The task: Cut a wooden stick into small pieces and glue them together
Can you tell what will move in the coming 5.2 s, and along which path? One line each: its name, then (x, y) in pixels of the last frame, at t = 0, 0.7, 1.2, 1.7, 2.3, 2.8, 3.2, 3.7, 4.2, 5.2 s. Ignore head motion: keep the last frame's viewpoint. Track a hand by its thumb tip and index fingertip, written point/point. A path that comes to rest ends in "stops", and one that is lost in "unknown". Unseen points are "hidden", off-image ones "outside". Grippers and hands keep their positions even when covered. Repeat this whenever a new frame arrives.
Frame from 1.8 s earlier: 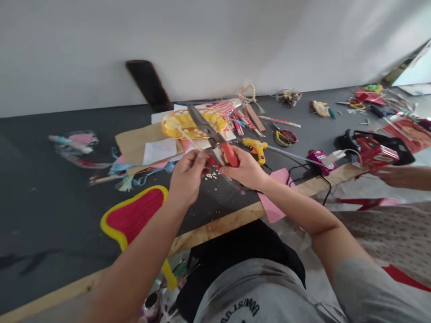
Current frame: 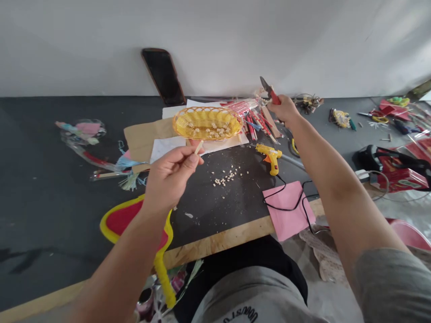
red-handled pruning shears: (272, 95) (258, 120) (240, 146) (236, 151) (239, 149) (229, 165) (220, 171) (218, 171) (219, 173) (220, 175)
thin wooden stick: (197, 151) (214, 160) (205, 161) (205, 163) (201, 161) (198, 161) (195, 163) hidden hidden hidden
left hand: (197, 154)/(201, 150) (214, 163)/(213, 163) (205, 164)/(208, 163) (203, 166)/(207, 164) (200, 166)/(204, 162) (198, 165)/(203, 161) (196, 166)/(202, 161) (198, 167)/(203, 163) (200, 167)/(205, 165) (198, 173)/(210, 172)
right hand: (267, 105)/(270, 105) (258, 155)/(261, 148) (243, 178)/(244, 167) (237, 177)/(234, 170) (239, 180)/(238, 174) (239, 183)/(232, 180) (234, 185)/(228, 181) (234, 185)/(226, 182) (236, 187)/(224, 167) (237, 187)/(221, 163)

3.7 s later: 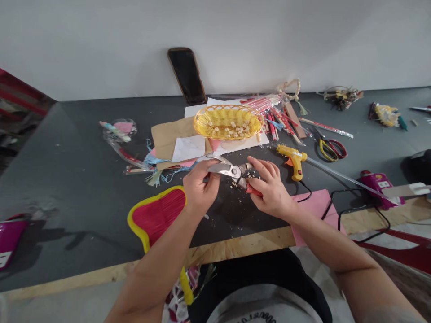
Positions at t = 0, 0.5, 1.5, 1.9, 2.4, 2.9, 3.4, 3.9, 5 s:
left hand: (218, 168)/(223, 164) (219, 168)/(224, 167) (218, 174)/(229, 174) (224, 170)/(229, 170) (223, 172)/(228, 172) (221, 170)/(225, 170) (220, 174)/(227, 174) (222, 170)/(223, 169) (221, 172)/(226, 172)
right hand: (253, 189)/(245, 185) (255, 192)/(244, 169) (256, 191)/(240, 165) (258, 191)/(243, 166) (256, 192)/(241, 166) stops

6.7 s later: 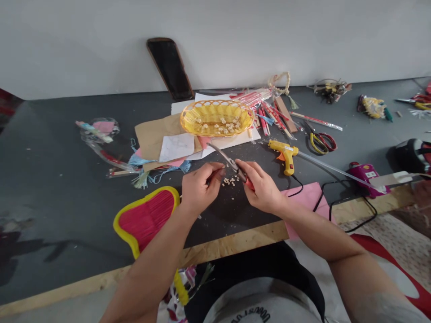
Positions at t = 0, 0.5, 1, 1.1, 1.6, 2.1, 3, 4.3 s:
red-handled pruning shears: (236, 168) (294, 133) (293, 145) (296, 144) (315, 143) (323, 149) (285, 172) (257, 165)
thin wooden stick: (221, 168) (191, 194) (201, 194) (202, 192) (235, 161) (243, 163) (183, 188) (171, 181)
left hand: (222, 170)/(224, 169) (239, 178)/(239, 178) (255, 190)/(254, 191) (256, 189)/(255, 190) (277, 156)/(277, 155) (285, 158)/(282, 161) (236, 170)/(235, 170) (219, 169)/(223, 166)
right hand: (247, 183)/(233, 160) (284, 160)/(286, 134) (284, 168)/(296, 142) (289, 165)/(300, 140) (301, 159)/(315, 136) (313, 167)/(325, 142) (287, 183)/(289, 172) (259, 179)/(271, 181)

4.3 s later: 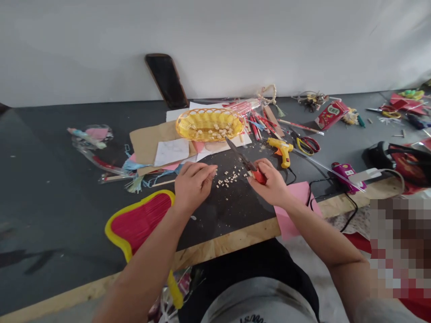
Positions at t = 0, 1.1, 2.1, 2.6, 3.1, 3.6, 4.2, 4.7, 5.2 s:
red-handled pruning shears: (249, 165) (248, 152) (248, 160) (236, 167) (233, 169) (231, 172) (230, 173) (230, 175) (243, 179)
thin wooden stick: (167, 182) (170, 180) (168, 179) (166, 180) (172, 178) (177, 177) hidden hidden (201, 156)
left hand: (213, 171)/(217, 168) (213, 171)/(218, 166) (213, 170)/(217, 166) (209, 165)/(214, 163) (214, 164)/(217, 161) (212, 166)/(218, 166) (209, 167)/(213, 165) (211, 168)/(216, 168) (201, 159)/(205, 157)
right hand: (251, 178)/(261, 179) (250, 181)/(250, 168) (248, 184)/(251, 178) (249, 184)/(244, 183) (248, 184)/(240, 183) (248, 185)/(239, 185) (247, 185)/(238, 185) (245, 188)/(239, 190) (262, 193)/(253, 192)

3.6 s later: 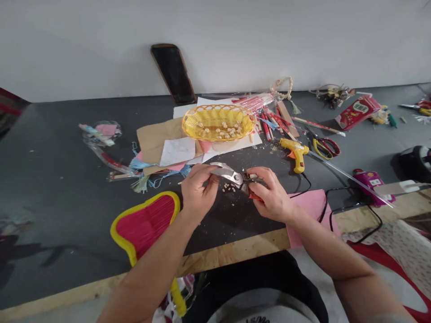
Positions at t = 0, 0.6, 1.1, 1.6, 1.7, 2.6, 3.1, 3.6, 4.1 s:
red-handled pruning shears: (238, 179) (238, 181) (238, 183) (252, 187) (253, 197) stops
thin wooden stick: (180, 183) hidden hidden (207, 160) (170, 188) (173, 178) (172, 180) (171, 182) (170, 183)
red drink carton with straw: (358, 112) (358, 112) (358, 112) (358, 112) (358, 112) (325, 135) (286, 164) (295, 309) hidden
left hand: (218, 172)/(224, 171) (215, 172)/(219, 170) (216, 174)/(223, 174) (207, 163)/(211, 161) (212, 166)/(216, 164) (215, 169)/(219, 166) stops
right hand: (256, 192)/(247, 193) (255, 192)/(245, 192) (253, 195)/(246, 197) (271, 202)/(262, 201) (269, 208)/(263, 208) unknown

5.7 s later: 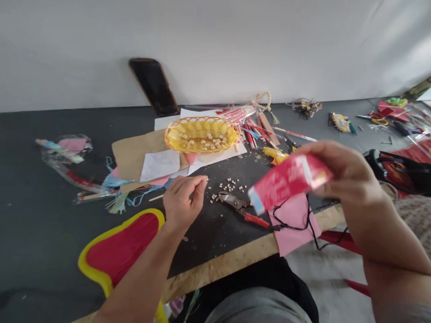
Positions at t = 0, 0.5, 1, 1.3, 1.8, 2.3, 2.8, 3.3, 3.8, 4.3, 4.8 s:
red-handled pruning shears: (241, 207) (241, 207) (241, 207) (241, 207) (257, 197) (262, 151) (225, 183) (222, 187) (223, 188) (224, 190) (224, 192)
thin wooden stick: (157, 198) (153, 197) (154, 197) (153, 199) (154, 204) (157, 200) (197, 177) (188, 189) (177, 202) (165, 217) (162, 219)
red drink carton with straw: (288, 181) (281, 127) (279, 113) stops
left hand: (204, 182)/(208, 180) (203, 181)/(207, 179) (202, 181)/(207, 179) (204, 182)/(208, 176) (196, 179)/(197, 171) (199, 179)/(202, 176) (195, 181)/(198, 177) (200, 184)/(204, 181) (201, 185)/(205, 182) (204, 186)/(209, 186) (204, 188)/(210, 187)

